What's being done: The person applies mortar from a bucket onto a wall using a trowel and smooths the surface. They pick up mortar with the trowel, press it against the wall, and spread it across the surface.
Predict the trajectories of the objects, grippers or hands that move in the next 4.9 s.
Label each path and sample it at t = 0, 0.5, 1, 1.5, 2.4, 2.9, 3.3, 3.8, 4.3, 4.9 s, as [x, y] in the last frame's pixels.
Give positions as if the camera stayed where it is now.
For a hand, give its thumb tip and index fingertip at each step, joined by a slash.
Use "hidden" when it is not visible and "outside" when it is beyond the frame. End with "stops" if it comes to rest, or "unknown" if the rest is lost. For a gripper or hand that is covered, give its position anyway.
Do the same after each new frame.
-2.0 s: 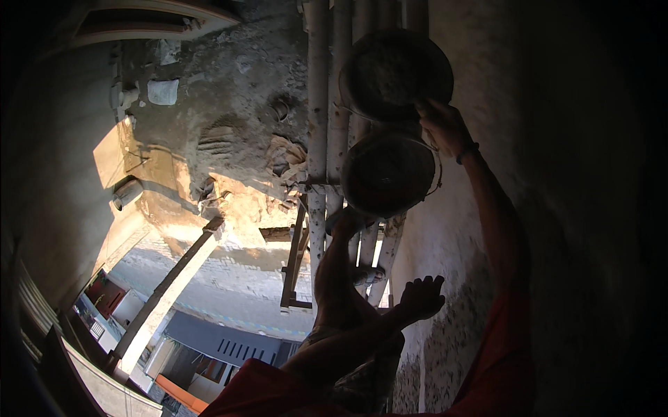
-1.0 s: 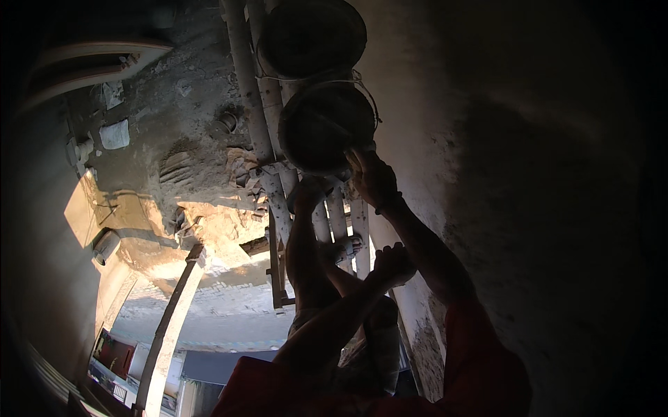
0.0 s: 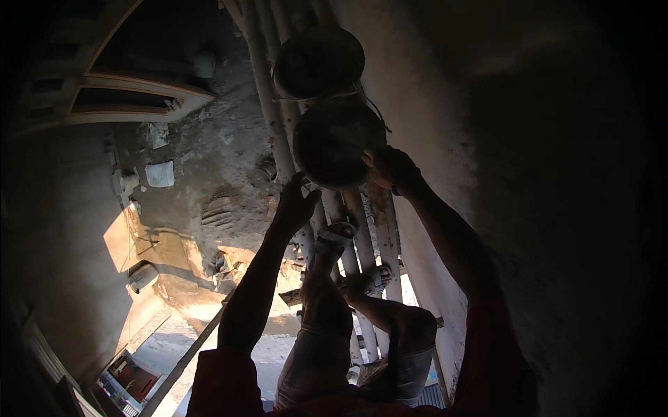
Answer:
steel trowel with wooden handle: [350, 149] [350, 141] [340, 140] [345, 128] hidden hidden hidden [376, 197] [371, 200] hidden
mortar bucket with reddish inside: [339, 143] [339, 143] [339, 143] [339, 143] [339, 143] [339, 143] [370, 171] [379, 194] [374, 193] [386, 175]
left hand: [319, 193]/[304, 170] [304, 81]/[305, 85] [283, 68]/[288, 70] [287, 73]/[297, 74] [293, 118]/[294, 115] [304, 138]/[304, 133] [328, 179]/[328, 169] [341, 203]/[345, 191] [343, 200]/[348, 181] [345, 187]/[345, 174]
right hand: [367, 161]/[368, 158] [356, 139]/[352, 133] [354, 153]/[356, 152] [357, 144]/[359, 141] [351, 155]/[352, 146] [379, 147]/[382, 138] [385, 172]/[389, 165] [395, 216]/[397, 210] [390, 220]/[391, 221] [397, 198]/[399, 186]

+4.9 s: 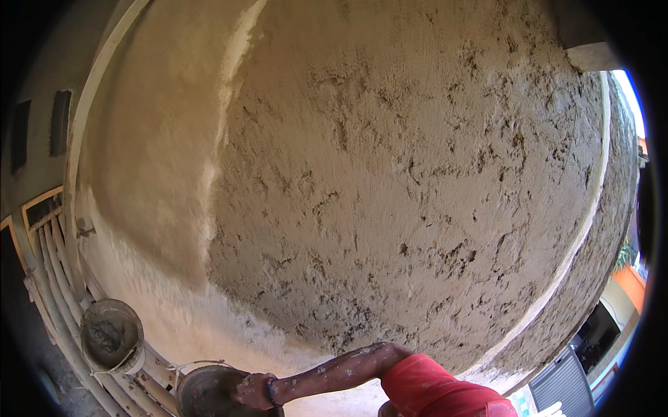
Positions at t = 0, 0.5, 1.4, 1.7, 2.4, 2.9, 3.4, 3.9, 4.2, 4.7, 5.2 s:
steel trowel with wooden handle: hidden hidden outside [238, 413] [228, 409] outside [235, 412] [235, 415] [228, 407] outside [240, 415]
mortar bucket with reddish inside: [224, 396] [218, 388] [219, 412] stops
right hand: [252, 403]/[243, 395] [256, 414]/[257, 406] [270, 413]/[255, 407] [260, 404]/[256, 402] [256, 400]/[249, 401] outside [267, 402]/[246, 395] [268, 398]/[259, 396] [244, 397]/[237, 393] [265, 416]/[258, 412] [264, 409]/[252, 406]

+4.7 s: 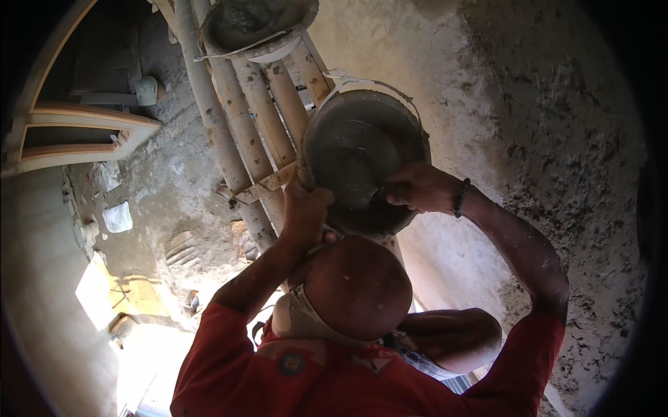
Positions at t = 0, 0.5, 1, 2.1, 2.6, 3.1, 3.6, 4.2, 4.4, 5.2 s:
steel trowel with wooden handle: [355, 186] [370, 174] [365, 167] [360, 175] [366, 178] [372, 107] [291, 161] outside outside [266, 19]
mortar bucket with reddish inside: [364, 164] [362, 163] [361, 162] [367, 166] [361, 161] [347, 149] [286, 130] [265, 123] stops
left hand: [328, 193]/[324, 165] [326, 193]/[322, 168] [325, 191]/[321, 166] [328, 191]/[323, 163] [322, 190]/[320, 163] [308, 182]/[304, 151] [257, 172]/[249, 140] [243, 168]/[234, 147] stops
right hand: [396, 199]/[391, 186] [401, 190]/[393, 176] [414, 189]/[407, 168] [393, 190]/[389, 180] [399, 200]/[394, 187] [425, 146]/[417, 130] [335, 174]/[326, 158] outside outside [286, 20]/[296, 22]

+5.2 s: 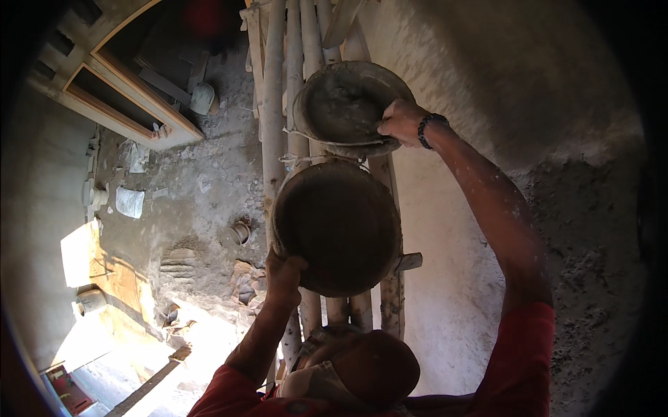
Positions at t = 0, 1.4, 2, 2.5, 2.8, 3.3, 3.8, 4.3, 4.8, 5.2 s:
steel trowel with wooden handle: [365, 118] [389, 132] [349, 229] [355, 226] [342, 204] [350, 243] [353, 216] [339, 260] [336, 206] [340, 228]
left hand: [304, 263]/[296, 235] [304, 259]/[301, 234] [303, 257]/[300, 231] [307, 258]/[303, 231] [307, 257]/[302, 230] [311, 251]/[303, 228] [310, 258]/[308, 239] [310, 253]/[305, 233] stops
right hand: [384, 129]/[392, 134] [439, 165]/[434, 155] [396, 246]/[386, 225] [387, 238]/[379, 228] [385, 221]/[373, 207] [373, 254]/[371, 249] [385, 233]/[372, 215] [357, 272]/[353, 265] [371, 219]/[362, 207] [365, 234]/[367, 229]

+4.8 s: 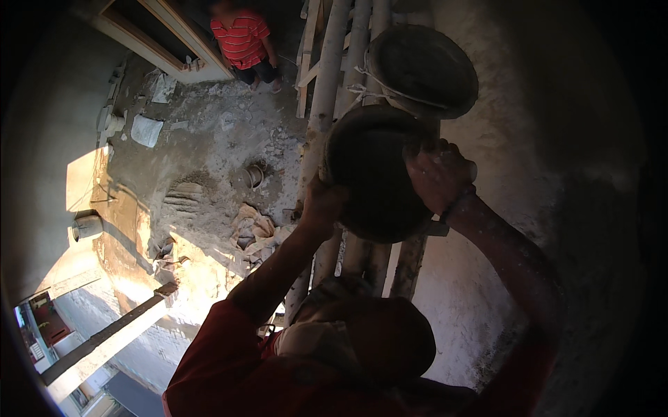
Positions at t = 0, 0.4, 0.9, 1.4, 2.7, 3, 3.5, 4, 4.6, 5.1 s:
steel trowel with wooden handle: [395, 151] [392, 173] [395, 191] [395, 173] [389, 190] [389, 169] [389, 184] [404, 157] [385, 175] [415, 160]
left hand: [352, 192]/[351, 171] [350, 190]/[349, 170] [351, 194]/[347, 169] [349, 192]/[348, 170] [350, 188]/[353, 170] [348, 188]/[350, 167] [348, 186]/[350, 171] [351, 184]/[357, 179] [340, 188]/[347, 174] [333, 182]/[340, 169]
right hand: [425, 173]/[418, 159] [416, 186]/[418, 183] [419, 208]/[413, 192] [412, 196]/[408, 185] [406, 211]/[411, 213] [425, 203]/[423, 189] [405, 208]/[405, 200] [434, 187]/[429, 171] [403, 201]/[405, 199] [422, 192]/[421, 181]

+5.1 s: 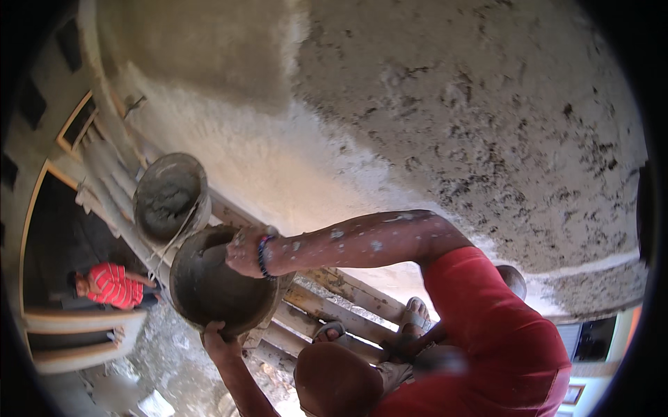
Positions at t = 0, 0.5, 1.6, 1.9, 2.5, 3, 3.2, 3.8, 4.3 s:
steel trowel with wooden handle: [217, 261] [273, 265] [354, 244] [367, 265] [363, 278] [462, 260] [501, 291] [477, 298] [457, 296]
mortar bucket with reddish inside: [224, 281] [263, 270] [354, 272] [362, 277] [352, 277] [320, 274] [306, 267] [296, 271] [315, 278]
left hand: [218, 325]/[214, 313] [242, 319]/[237, 306] [326, 293]/[317, 279] [327, 297]/[314, 285] [317, 298]/[312, 281] [303, 287]/[299, 276] [296, 277]/[292, 268] [274, 289]/[274, 280] [288, 306]/[288, 293]
right hand: [244, 264]/[238, 259] [301, 297]/[292, 288] [383, 262]/[377, 251] [393, 278]/[392, 275] [401, 279]/[393, 275] [478, 289]/[474, 274] [505, 323]/[505, 312] [484, 325]/[484, 320] [474, 317]/[472, 307]

